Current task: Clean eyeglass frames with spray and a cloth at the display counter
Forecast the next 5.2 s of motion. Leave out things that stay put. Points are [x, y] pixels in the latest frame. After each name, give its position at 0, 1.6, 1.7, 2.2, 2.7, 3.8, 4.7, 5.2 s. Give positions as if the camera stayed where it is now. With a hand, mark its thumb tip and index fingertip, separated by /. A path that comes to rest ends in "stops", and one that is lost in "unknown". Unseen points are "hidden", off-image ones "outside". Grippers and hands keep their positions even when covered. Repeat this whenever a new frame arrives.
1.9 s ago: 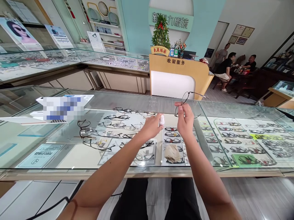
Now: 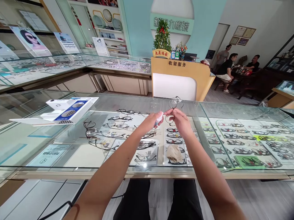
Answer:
thin black-rimmed eyeglasses: [173, 110] [180, 108] [180, 108] [181, 108] [182, 108] [187, 106] [180, 106] [167, 114]
small white spray bottle: [158, 120] [49, 134] [42, 135] [51, 134] stops
beige cleaning cloth: [175, 153] [175, 153] [175, 153] [175, 153] [177, 152] hidden [164, 123] [163, 120]
left hand: [162, 110]/[161, 122] [63, 131]/[55, 133] [55, 132]/[41, 134] [124, 130]/[125, 130] [172, 156]/[174, 150] unknown
right hand: [172, 110]/[167, 116] [181, 108]/[178, 110] [181, 108]/[178, 110] [182, 106]/[179, 109] [182, 106]/[178, 108] [189, 104]/[184, 106] [182, 106]/[176, 111] [170, 118]/[165, 124]

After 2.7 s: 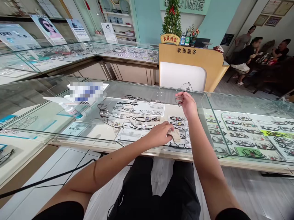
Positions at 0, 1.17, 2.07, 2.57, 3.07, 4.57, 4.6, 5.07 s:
thin black-rimmed eyeglasses: [183, 94] [188, 92] [180, 91] [166, 97] [176, 93] [167, 103] stops
beige cleaning cloth: [175, 135] hidden [165, 108] [164, 105] hidden [168, 97] stops
right hand: [183, 92]/[179, 95] [189, 90]/[185, 93] [181, 91]/[176, 96] [168, 100]/[164, 107] [177, 94]/[173, 99] [168, 103]/[167, 106] [167, 103]/[167, 106] [168, 103]/[165, 107]

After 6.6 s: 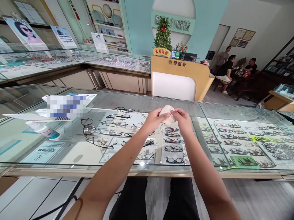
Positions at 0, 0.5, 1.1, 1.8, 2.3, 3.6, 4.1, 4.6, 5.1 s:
thin black-rimmed eyeglasses: [167, 123] [167, 123] [166, 117] [164, 119] [164, 119] [166, 120] [167, 120] [166, 113] [169, 104]
beige cleaning cloth: [168, 115] [169, 116] [162, 107] [163, 109] [164, 109] [164, 110] [164, 109] [162, 108] [160, 108]
left hand: [172, 114]/[169, 113] [173, 115]/[171, 115] [164, 106]/[163, 107] [162, 104]/[163, 109] [162, 105]/[164, 109] [167, 111]/[166, 109] [168, 110]/[166, 109] [161, 104]/[160, 106] [157, 101]/[157, 103]
right hand: [170, 111]/[171, 113] [172, 110]/[174, 115] [170, 112]/[171, 118] [164, 117]/[162, 119] [164, 118]/[164, 120] [166, 117]/[167, 119] [166, 117]/[166, 118] [169, 113]/[169, 115] [176, 109]/[177, 112]

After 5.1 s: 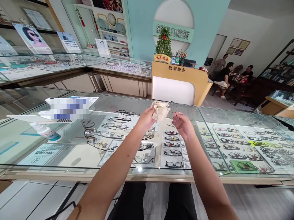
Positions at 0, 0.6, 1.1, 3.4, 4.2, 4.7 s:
thin black-rimmed eyeglasses: [169, 108] [176, 109] [174, 110] [171, 114] stops
beige cleaning cloth: [160, 111] [169, 113] [170, 117] stops
left hand: [158, 105]/[158, 106] [165, 110]/[168, 111] [171, 114]/[171, 121] [171, 115]/[167, 121] unknown

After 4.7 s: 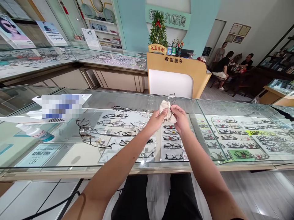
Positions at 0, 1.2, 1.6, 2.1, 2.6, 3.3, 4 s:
thin black-rimmed eyeglasses: [170, 108] [179, 101] [171, 108] [170, 109] [164, 97] [164, 66] [168, 67]
beige cleaning cloth: [166, 112] [183, 137] stops
left hand: [169, 108]/[167, 116] [166, 110]/[161, 94] [167, 112]/[166, 97] [167, 112]/[165, 102] [159, 102]/[151, 92] [155, 73]/[143, 56] [157, 77]/[146, 60]
right hand: [171, 106]/[170, 109] [182, 102]/[180, 105] [173, 108]/[172, 112] [174, 109]/[173, 112] [170, 107]/[177, 93] [175, 79]/[182, 65] [177, 78]/[186, 64]

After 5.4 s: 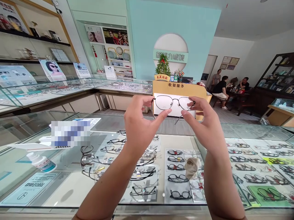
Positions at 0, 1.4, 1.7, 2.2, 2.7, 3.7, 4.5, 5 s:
thin black-rimmed eyeglasses: [175, 102] [174, 102] [174, 101] [176, 100] [174, 99] [175, 100] [180, 107] [179, 111]
left hand: [168, 110]/[155, 101] [167, 108]/[158, 102] [166, 107]/[156, 98] [169, 108]/[158, 96] [167, 105]/[155, 93] [170, 107]/[158, 96] [176, 114]/[167, 98] [174, 115]/[170, 98]
right hand: [184, 111]/[188, 99] [182, 111]/[189, 98] [183, 111]/[189, 97] [185, 109]/[190, 94] [185, 109]/[189, 93] [183, 110]/[187, 97] [184, 108]/[180, 105] [182, 112]/[179, 113]

